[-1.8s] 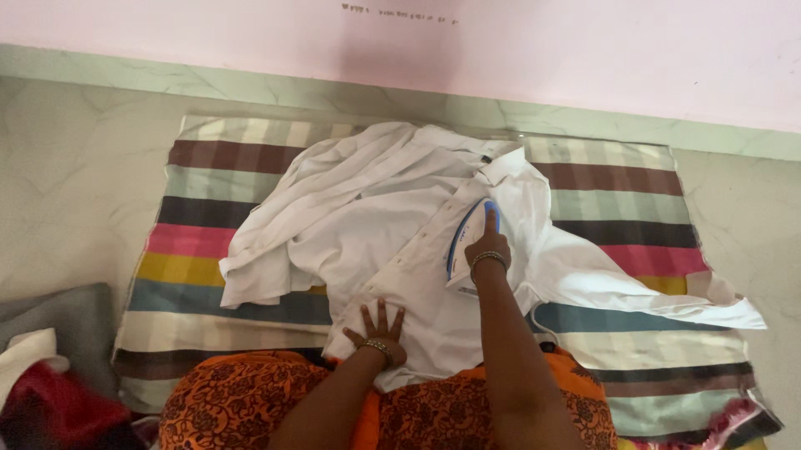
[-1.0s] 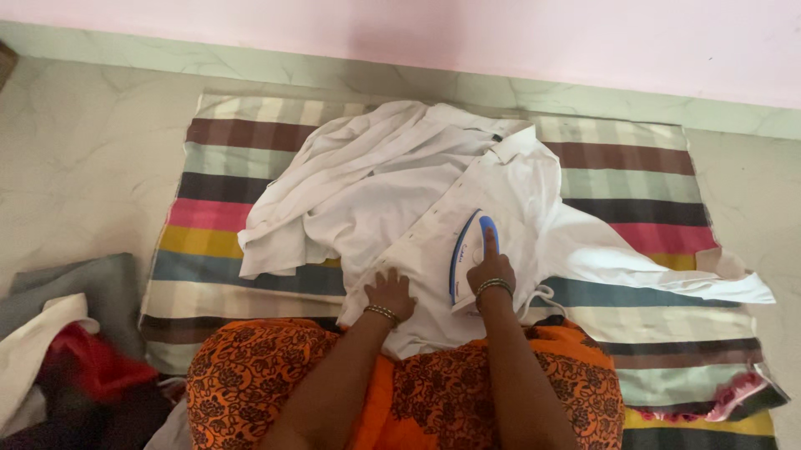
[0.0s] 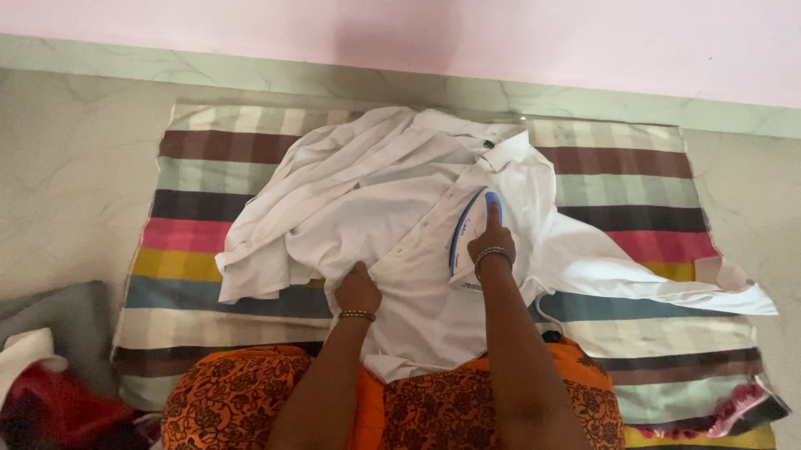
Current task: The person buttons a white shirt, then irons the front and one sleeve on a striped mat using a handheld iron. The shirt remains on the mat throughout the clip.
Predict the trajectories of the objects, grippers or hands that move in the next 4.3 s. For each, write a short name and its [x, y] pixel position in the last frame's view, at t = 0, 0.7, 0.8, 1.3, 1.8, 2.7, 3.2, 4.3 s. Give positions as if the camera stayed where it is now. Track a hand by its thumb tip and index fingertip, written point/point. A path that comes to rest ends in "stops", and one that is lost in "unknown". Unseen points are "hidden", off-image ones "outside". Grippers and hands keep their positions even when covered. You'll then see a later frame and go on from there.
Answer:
blue and white iron: [476, 231] [475, 241] [474, 242] [476, 229] [484, 201] [472, 252] [478, 217] [470, 264]
left hand: [377, 282]/[361, 267] [415, 318]/[413, 284] [415, 321]/[412, 286] [425, 352]/[419, 303] [426, 354]/[418, 302] [428, 354]/[420, 301] [428, 352]/[420, 299] [436, 365]/[420, 335]
right hand: [478, 243]/[498, 198] [467, 276]/[486, 234] [465, 279]/[485, 239] [463, 256]/[487, 219] [471, 228]/[495, 192] [466, 286]/[482, 245] [470, 246]/[486, 207] [462, 298]/[476, 256]

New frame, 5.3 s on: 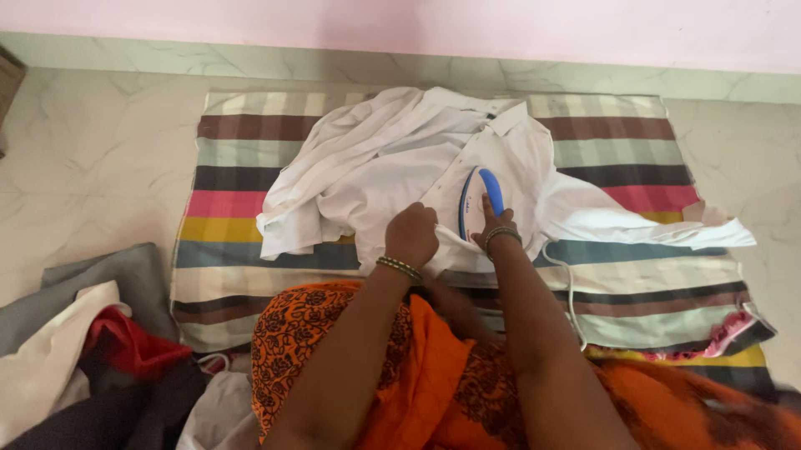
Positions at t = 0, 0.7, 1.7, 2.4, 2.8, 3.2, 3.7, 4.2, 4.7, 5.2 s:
blue and white iron: [482, 205] [484, 209] [480, 189] [472, 203] [477, 188] [474, 216] [473, 212] stops
left hand: [429, 229]/[434, 227] [440, 305]/[442, 302] [417, 253]/[406, 230] [420, 253]/[407, 242] [421, 254]/[409, 244] [418, 250]/[404, 238] [421, 250]/[408, 241] stops
right hand: [472, 240]/[485, 194] [475, 238]/[489, 200] [487, 211]/[488, 172] [478, 228]/[481, 188] [482, 209]/[485, 170] [474, 236]/[482, 202] [476, 237]/[480, 198] [476, 229]/[481, 193] stops

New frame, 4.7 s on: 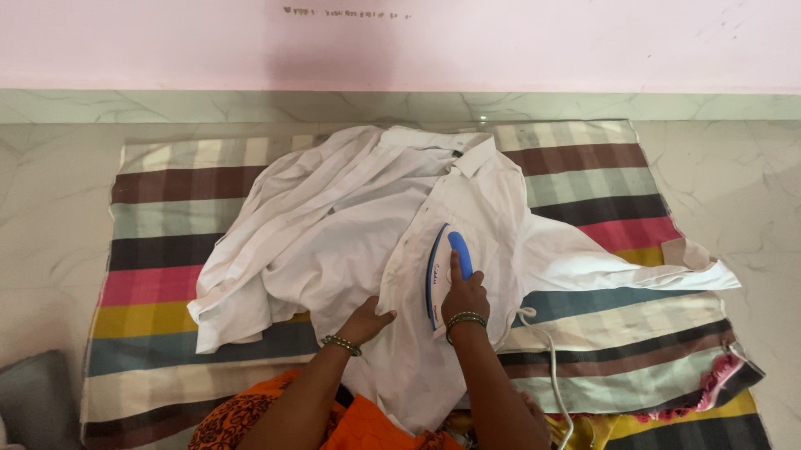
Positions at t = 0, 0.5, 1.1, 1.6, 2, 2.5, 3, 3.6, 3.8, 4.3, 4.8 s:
blue and white iron: [449, 270] [448, 269] [453, 278] [655, 310] [682, 317] [647, 338] [632, 353] stops
white button-up shirt: [389, 255] [390, 255] [388, 255] [387, 257] [386, 256] [386, 256] [389, 258] [391, 260] [391, 259] [391, 262] [353, 244]
left hand: [395, 313]/[382, 299] [396, 313]/[381, 299] [389, 315]/[383, 305] [382, 313]/[376, 304] [382, 313]/[375, 305] [383, 311]/[378, 302] [385, 307]/[377, 297] [389, 306]/[376, 293] [374, 291]/[360, 276] [302, 277]/[265, 254] [187, 255]/[153, 252]
right hand: [456, 291]/[455, 251] [454, 292]/[455, 249] [467, 296]/[487, 263] [635, 331]/[668, 339] [662, 328]/[686, 349] [616, 343]/[639, 361] [599, 352]/[621, 374] [585, 368]/[595, 391] [551, 357]/[553, 362] [506, 303]/[542, 301] [472, 278]/[475, 244]

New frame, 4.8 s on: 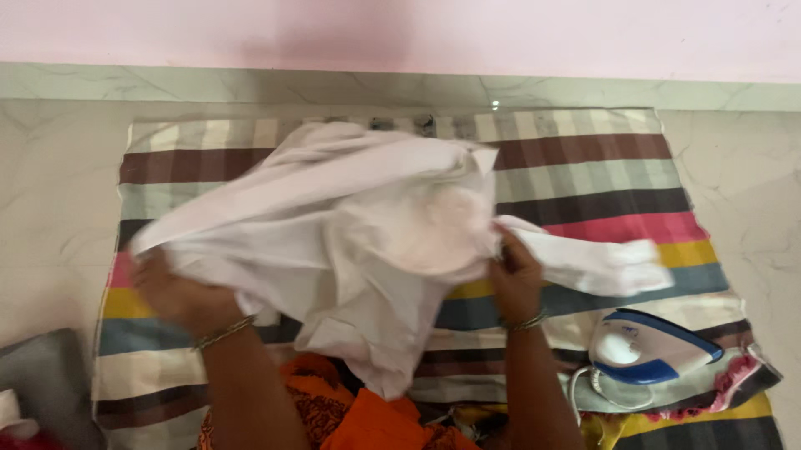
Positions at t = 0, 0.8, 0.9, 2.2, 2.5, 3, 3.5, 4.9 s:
white button-up shirt: [369, 231] [288, 268] [283, 267] [281, 243] [277, 235] [287, 246] stops
left hand: [199, 241]/[165, 238] [383, 228]/[373, 183] [383, 227]/[377, 190] [338, 233]/[341, 221] [294, 243]/[295, 232] [312, 271]/[312, 269] [343, 274]/[354, 243] [382, 201]/[382, 175]
right hand: [490, 266]/[495, 231] [543, 275]/[580, 281] [547, 278]/[584, 281] [571, 242]/[610, 234] [601, 232]/[624, 223] [551, 265]/[550, 275] [665, 211]/[654, 195] [608, 285]/[599, 288]

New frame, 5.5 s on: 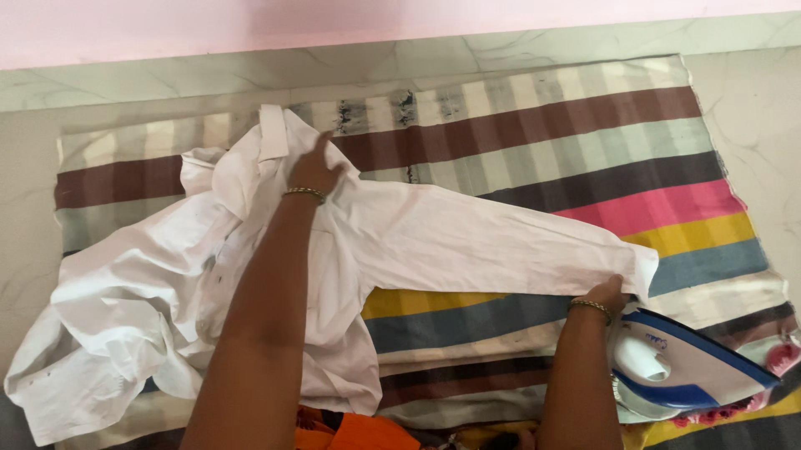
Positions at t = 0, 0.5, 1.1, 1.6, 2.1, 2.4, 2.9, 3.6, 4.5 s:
blue and white iron: [682, 365] [682, 365] [682, 365] [682, 365] [682, 365] [682, 365] [682, 365] [682, 365] [679, 338]
white button-up shirt: [244, 262] [254, 265] [270, 260] stops
left hand: [340, 169]/[329, 142] [340, 163]/[334, 160] [360, 287]/[373, 254] [365, 295]/[351, 268] [385, 269]/[373, 238] [375, 266]/[363, 235] stops
right hand: [617, 276]/[617, 275] [623, 272]/[620, 274] [614, 269]/[614, 266] [604, 270]/[619, 282] [484, 247]/[502, 227] [530, 242]/[548, 225] [529, 286]/[542, 279] [690, 366]/[738, 384] [664, 342]/[695, 361]

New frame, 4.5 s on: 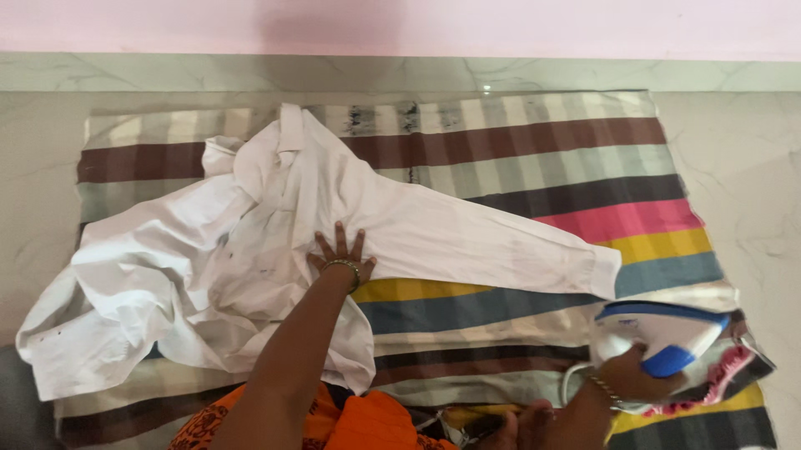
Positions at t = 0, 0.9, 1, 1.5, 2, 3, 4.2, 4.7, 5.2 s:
blue and white iron: [653, 337] [480, 250] [485, 253] [471, 245] [491, 252] [506, 263] [511, 265] [501, 266] [523, 273]
right hand: [639, 344]/[665, 361] [484, 253]/[489, 222] [488, 255]/[493, 225] [470, 243]/[476, 216] [495, 248]/[508, 223] [506, 258]/[529, 239] [510, 262]/[535, 245] [503, 264]/[527, 244] [527, 274]/[554, 259]

